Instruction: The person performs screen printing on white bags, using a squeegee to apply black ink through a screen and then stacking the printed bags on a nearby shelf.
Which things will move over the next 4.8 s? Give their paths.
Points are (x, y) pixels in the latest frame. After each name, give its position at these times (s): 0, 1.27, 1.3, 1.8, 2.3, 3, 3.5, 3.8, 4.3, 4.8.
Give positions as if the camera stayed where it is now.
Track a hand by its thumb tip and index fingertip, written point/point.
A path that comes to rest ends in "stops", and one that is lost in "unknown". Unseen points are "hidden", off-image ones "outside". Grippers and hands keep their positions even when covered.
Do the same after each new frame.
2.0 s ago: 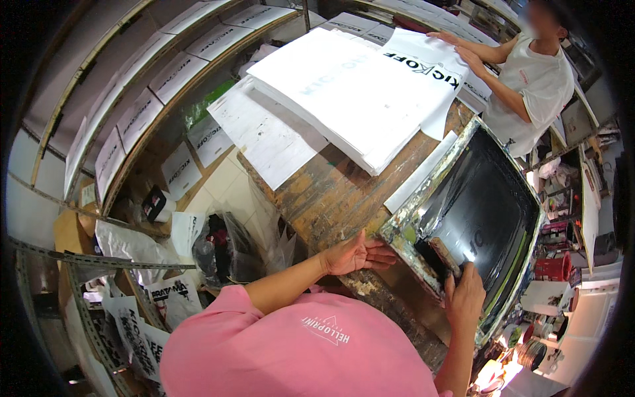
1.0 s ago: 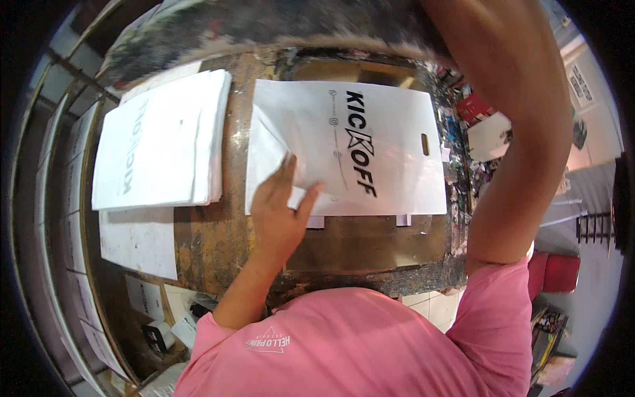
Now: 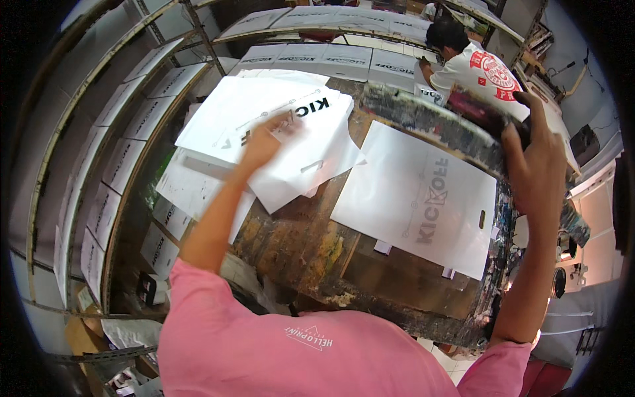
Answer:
ink-stained screen printing frame: (456, 129) (428, 195) (428, 195) (428, 195) (461, 181) (454, 111) (461, 123) (452, 124) (469, 144) (435, 195)
wooden-handled squeegee: (486, 112) (444, 137) (445, 134) (433, 208) (473, 173) (491, 137) (503, 108) (498, 103) (500, 123) (417, 263)
white KICKOFF bag: (283, 139) (314, 121) (314, 121) (314, 121) (314, 121) (314, 121) (314, 121) (314, 121) (314, 121) hidden
white KICKOFF bag: (417, 197) (417, 197) (417, 197) (417, 197) (417, 197) (417, 197) (444, 195) (354, 180) (262, 151) (261, 150)
left hand: (296, 136)/(289, 118) (292, 254)/(331, 254) (289, 254)/(330, 254) (292, 249)/(333, 251) (306, 219)/(370, 183) (385, 258)/(362, 215) (374, 188)/(368, 164) (266, 161)/(266, 139) (221, 103)/(215, 85) (312, 230)/(348, 246)
right hand: (511, 125)/(521, 97) (434, 137)/(441, 134) (435, 135)/(441, 131) (421, 212)/(433, 204) (482, 186)/(495, 176) (523, 108)/(528, 130) (525, 114)/(533, 138) (518, 116)/(523, 106) (513, 133)/(522, 120) (409, 270)/(418, 256)

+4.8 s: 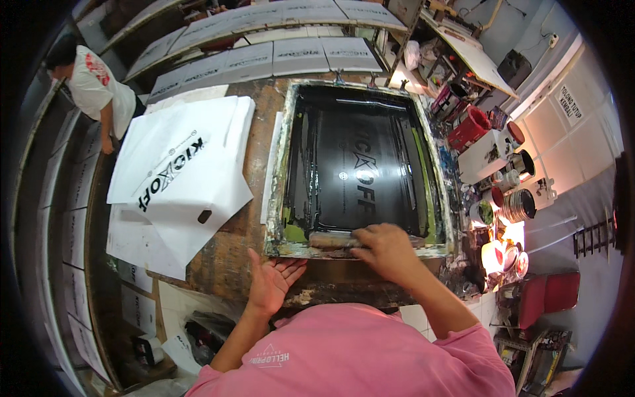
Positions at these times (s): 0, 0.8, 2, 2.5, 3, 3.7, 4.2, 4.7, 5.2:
ink-stained screen printing frame: (359, 167) (353, 176) (398, 147) (409, 98) (327, 55) (361, 90) (355, 170) (347, 170) (354, 169)
wooden-handled squeegee: (362, 241) (353, 107) (399, 130) (392, 51) (379, 19) (387, 57) (358, 246) (354, 140) (356, 111)
white KICKOFF bag: (350, 184) (350, 184) (350, 184) (350, 184) (316, 171) (192, 167) stops
left hand: (244, 246)/(289, 247) (242, 272)/(284, 261) (315, 230)/(287, 190) (320, 229)/(293, 199) (229, 187)/(216, 171) (167, 162)/(153, 147) (248, 248)/(285, 251) (251, 272)/(281, 261) (246, 271)/(275, 263)
right hand: (356, 251)/(360, 234) (343, 111)/(348, 103) (376, 135)/(402, 128) (393, 52)/(410, 63) (403, 15)/(421, 38) (403, 63)/(419, 39) (349, 259)/(352, 240) (346, 148)/(350, 136) (346, 114)/(353, 108)

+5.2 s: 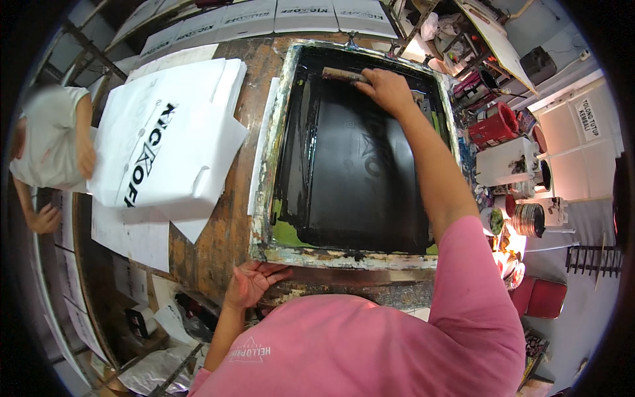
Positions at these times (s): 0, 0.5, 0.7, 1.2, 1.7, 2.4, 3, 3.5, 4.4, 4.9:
ink-stained screen printing frame: (355, 159) (355, 159) (374, 160) (362, 80) (339, 27) (373, 65) (359, 157) (357, 157) (362, 155) (390, 165)
wooden-handled squeegee: (369, 82) (370, 240) (379, 236) (470, 65) (466, 53) (460, 38) (366, 248) (365, 151) (373, 188) (404, 197)
white KICKOFF bag: (359, 170) (359, 170) (359, 170) (359, 170) (365, 155) (180, 145) stops
left hand: (232, 268)/(263, 261) (230, 259)/(267, 249) (195, 273)/(250, 247) (315, 242)/(282, 202) (282, 184)/(267, 161) (105, 156)/(87, 145) (238, 246)/(283, 240) (234, 268)/(277, 260) (223, 266)/(271, 256) (168, 290)/(248, 223)
right hand: (356, 85)/(365, 78) (358, 250)/(373, 234) (381, 248)/(397, 228) (512, 92)/(515, 97) (518, 6)/(515, 26) (501, 60)/(503, 39) (363, 262)/(363, 241) (358, 162)/(358, 141) (362, 195)/(372, 181) (406, 214)/(434, 198)

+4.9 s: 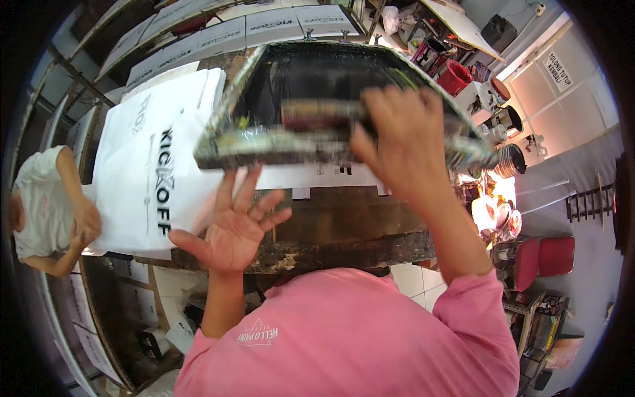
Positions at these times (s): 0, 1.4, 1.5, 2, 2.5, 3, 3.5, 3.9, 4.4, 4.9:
ink-stained screen printing frame: (337, 104) (300, 42) (306, 43) (318, 50) (330, 119) (329, 122) (334, 124) (334, 124) (328, 87) (306, 65)
wooden-handled squeegee: (347, 116) outside outside (347, 7) (347, 189) (333, 138) (325, 67) (340, 155) (344, 77) (342, 18)
white KICKOFF bag: (322, 176) (243, 153) (212, 164) (167, 148) stops
left hand: (167, 236)/(234, 168) (138, 188)/(126, 171) (114, 191)/(102, 172) (105, 164)/(88, 158) (226, 214)/(275, 208) (232, 234)/(274, 228) (223, 245)/(267, 224) (227, 237)/(268, 223) (254, 203)/(259, 140) (307, 202)/(269, 175)
right hand: (354, 130)/(372, 112) outside outside (374, 8)/outside (349, 203)/(348, 183) (326, 151)/(328, 135) (310, 69)/(318, 63) (326, 164)/(337, 148) (351, 87)/(369, 73) (362, 21)/(379, 12)

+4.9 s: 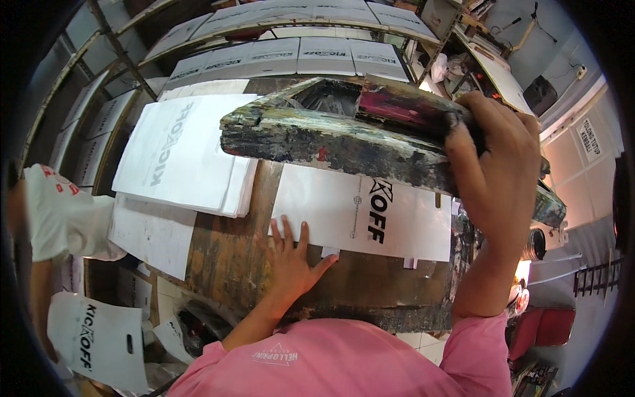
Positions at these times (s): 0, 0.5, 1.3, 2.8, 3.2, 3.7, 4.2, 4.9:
ink-stained screen printing frame: (372, 139) (372, 133) (404, 109) (378, 182) (373, 188) (369, 193) (369, 196) (396, 175)
wooden-handled squeegee: (432, 111) (430, 99) (441, 102) (379, 251) (367, 265) (375, 128) (376, 148) (411, 174)
white KICKOFF bag: (365, 213) (363, 208) (258, 185) (190, 200) stops
left hand: (334, 261)/(302, 224) (337, 246)/(310, 212) (164, 181)/(161, 157) (257, 247)/(285, 246) (261, 259)/(292, 261) (246, 283)/(287, 273) (240, 281)/(284, 275) (247, 256)/(291, 199)
right hand: (453, 127)/(469, 113) (462, 117)/(468, 97) (463, 110)/(471, 96) (368, 261)/(374, 244) (354, 273)/(361, 256) (363, 131)/(371, 124) (361, 153)/(372, 144) (420, 190)/(442, 173)

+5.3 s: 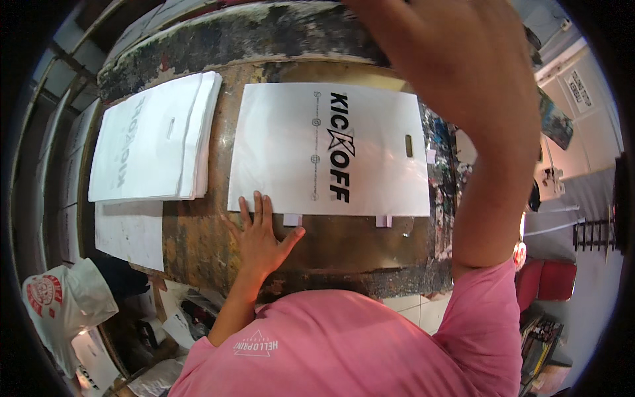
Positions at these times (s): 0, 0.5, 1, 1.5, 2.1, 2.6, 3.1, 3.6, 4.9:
ink-stained screen printing frame: (298, 35) (275, 31) (300, 63) (312, 67) (335, 144) (333, 151) (333, 151) (338, 151) (296, 40)
wooden-handled squeegee: (325, 85) (328, 43) (330, 4) (343, 5) (335, 226) (334, 146) (333, 72) (339, 225) outside
white KICKOFF bag: (329, 149) (308, 150) (285, 160) (162, 182) (155, 195) (155, 195) (155, 195) (155, 195) hidden
white KICKOFF bag: hidden hidden (387, 220) (387, 220) hidden hidden hidden hidden (332, 131)
left hand: (303, 234)/(264, 198) (304, 225)/(267, 191) (210, 192)/(196, 170) (100, 197)/(88, 180) (200, 247)/(260, 235) (215, 255)/(265, 251) (222, 269)/(259, 252) (211, 261)/(254, 243) (252, 166)/(234, 147)
right hand: outside/(410, 21) outside/(416, 11) (365, 8)/outside (377, 12)/outside (334, 240)/(341, 218) (323, 159)/(327, 142) (317, 78)/(329, 71) (330, 233)/(345, 216) outside/(403, 2)

